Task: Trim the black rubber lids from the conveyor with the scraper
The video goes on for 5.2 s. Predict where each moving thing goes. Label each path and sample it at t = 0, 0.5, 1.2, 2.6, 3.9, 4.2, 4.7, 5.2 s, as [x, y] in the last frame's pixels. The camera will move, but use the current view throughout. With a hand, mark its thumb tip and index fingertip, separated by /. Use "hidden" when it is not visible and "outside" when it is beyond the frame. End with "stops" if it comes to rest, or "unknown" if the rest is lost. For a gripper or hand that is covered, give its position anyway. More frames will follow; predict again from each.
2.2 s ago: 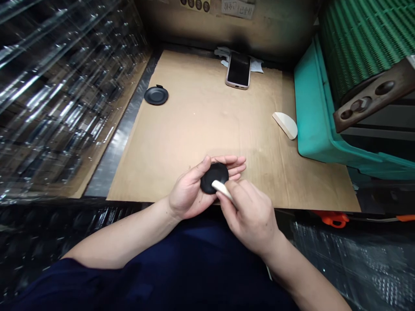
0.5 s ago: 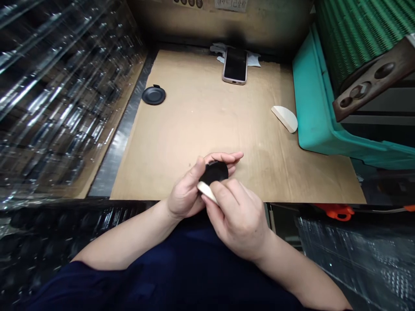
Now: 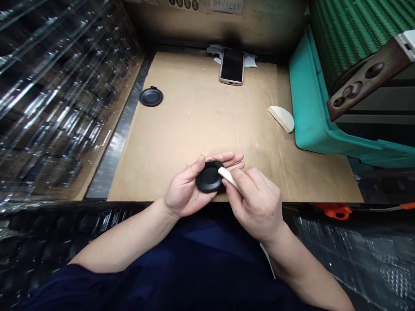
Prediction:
white half-round scraper: [227, 176] [249, 191] [212, 176] [221, 176] [227, 191] [233, 189] [253, 189] [275, 169]
left hand: [204, 153]/[232, 157] [193, 150]/[234, 154] [207, 159]/[236, 158] [210, 159]/[237, 159] [204, 155]/[232, 153] [201, 158]/[233, 156] [204, 162]/[226, 148] [219, 192]/[192, 156]
right hand: [228, 181]/[227, 173] [245, 193]/[244, 184] [223, 180]/[218, 172] [225, 184]/[222, 179] [228, 194]/[224, 191] [236, 192]/[232, 185] [246, 192]/[246, 187] [270, 160]/[270, 158]

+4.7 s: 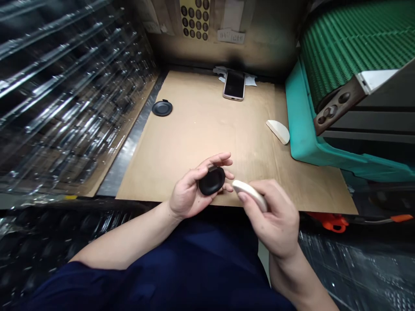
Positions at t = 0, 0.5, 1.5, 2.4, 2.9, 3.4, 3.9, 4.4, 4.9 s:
white half-round scraper: [250, 194] [272, 178] [269, 181] [269, 180] [265, 178] [271, 178] [270, 183] [260, 193] [219, 188]
black rubber lid: [211, 181] [207, 180] [158, 145] [150, 145] stops
black rubber lid: hidden hidden hidden outside outside [371, 96] [258, 176] [231, 184] [219, 178]
left hand: [207, 166]/[227, 156] [219, 195]/[198, 159] [168, 148]/[164, 130] [266, 94]/[280, 49] outside unknown
right hand: [243, 196]/[243, 191] [267, 168]/[268, 167] [267, 173]/[265, 171] [268, 175]/[264, 175] [262, 179]/[263, 176] [267, 179]/[270, 177] [268, 183]/[264, 181] [254, 192]/[250, 186] [226, 191]/[222, 182]

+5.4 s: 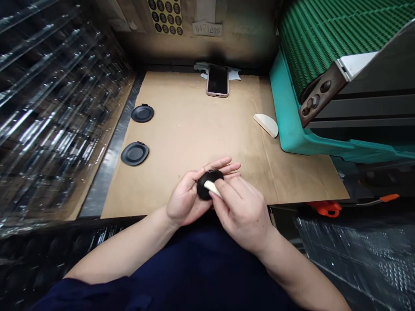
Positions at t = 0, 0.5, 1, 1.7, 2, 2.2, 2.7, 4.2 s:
white half-round scraper: [212, 188] [218, 197] [213, 181] [215, 183] [216, 182] [209, 197] [211, 184] [219, 204]
black rubber lid: [209, 184] [214, 185] [215, 185] [218, 187] [217, 187] [218, 184] [217, 180] [214, 187]
left hand: [204, 169]/[229, 161] [207, 170]/[230, 170] [195, 159]/[227, 172] [196, 160]/[229, 172] [193, 160]/[227, 171] [192, 161]/[226, 171] [193, 161]/[224, 169] [208, 167]/[230, 169]
right hand: [219, 194]/[215, 192] [221, 195]/[216, 192] [218, 191]/[209, 187] [220, 192]/[212, 190] [219, 192]/[212, 191] [217, 196]/[211, 198] [216, 192]/[210, 191] [226, 200]/[221, 197]

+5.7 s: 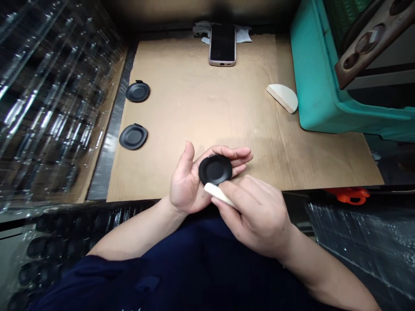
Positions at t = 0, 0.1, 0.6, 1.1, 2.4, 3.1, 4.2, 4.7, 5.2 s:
white half-round scraper: [219, 194] [221, 185] [217, 173] [235, 168] [227, 164] [230, 166] [222, 172] [221, 186] [262, 177]
left hand: [192, 139]/[233, 156] [191, 139]/[233, 156] [188, 146]/[236, 160] [213, 151]/[239, 150] [215, 152]/[242, 150] [218, 152]/[244, 151] [217, 154]/[244, 149] [216, 155]/[244, 149] [199, 145]/[242, 143]
right hand: [221, 196]/[216, 193] [222, 188]/[219, 185] [218, 181]/[215, 177] [235, 173]/[233, 164] [236, 170]/[230, 161] [240, 170]/[231, 165] [229, 176]/[227, 176] [229, 185]/[229, 193] [256, 179]/[256, 172]

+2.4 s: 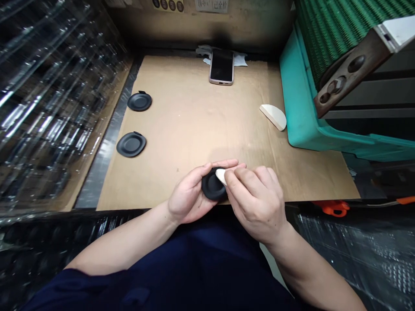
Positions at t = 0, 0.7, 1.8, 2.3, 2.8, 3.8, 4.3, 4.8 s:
white half-round scraper: [222, 175] [224, 178] [216, 183] [216, 197] [253, 189] [234, 192] [204, 212] [260, 175]
left hand: [211, 164]/[236, 163] [214, 164]/[238, 164] [213, 166]/[238, 162] [212, 166]/[238, 163] [196, 157]/[236, 157] [204, 163]/[231, 156] [199, 160]/[226, 163] [225, 198]/[203, 153]
right hand: [230, 181]/[225, 173] [233, 182]/[225, 177] [223, 188]/[222, 187] [223, 196]/[223, 204] [248, 191]/[248, 184] [230, 195]/[227, 188] [211, 215]/[204, 204] [256, 167]/[257, 166]

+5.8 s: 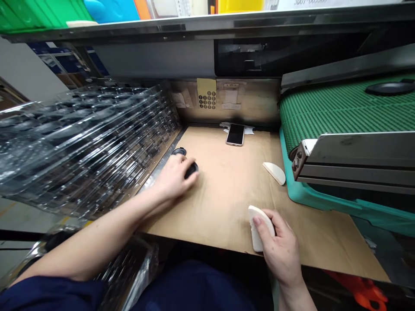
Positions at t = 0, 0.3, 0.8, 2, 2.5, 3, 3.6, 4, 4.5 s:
black rubber lid: [191, 170] [180, 151] [182, 149] hidden hidden [181, 150] stops
black rubber lid: [389, 88] [389, 88] [389, 88] [386, 86] [293, 145] [204, 202] [199, 206] stops
left hand: [197, 175]/[194, 162] [188, 154]/[178, 149] [187, 152]/[179, 146] [402, 88]/[390, 72] unknown

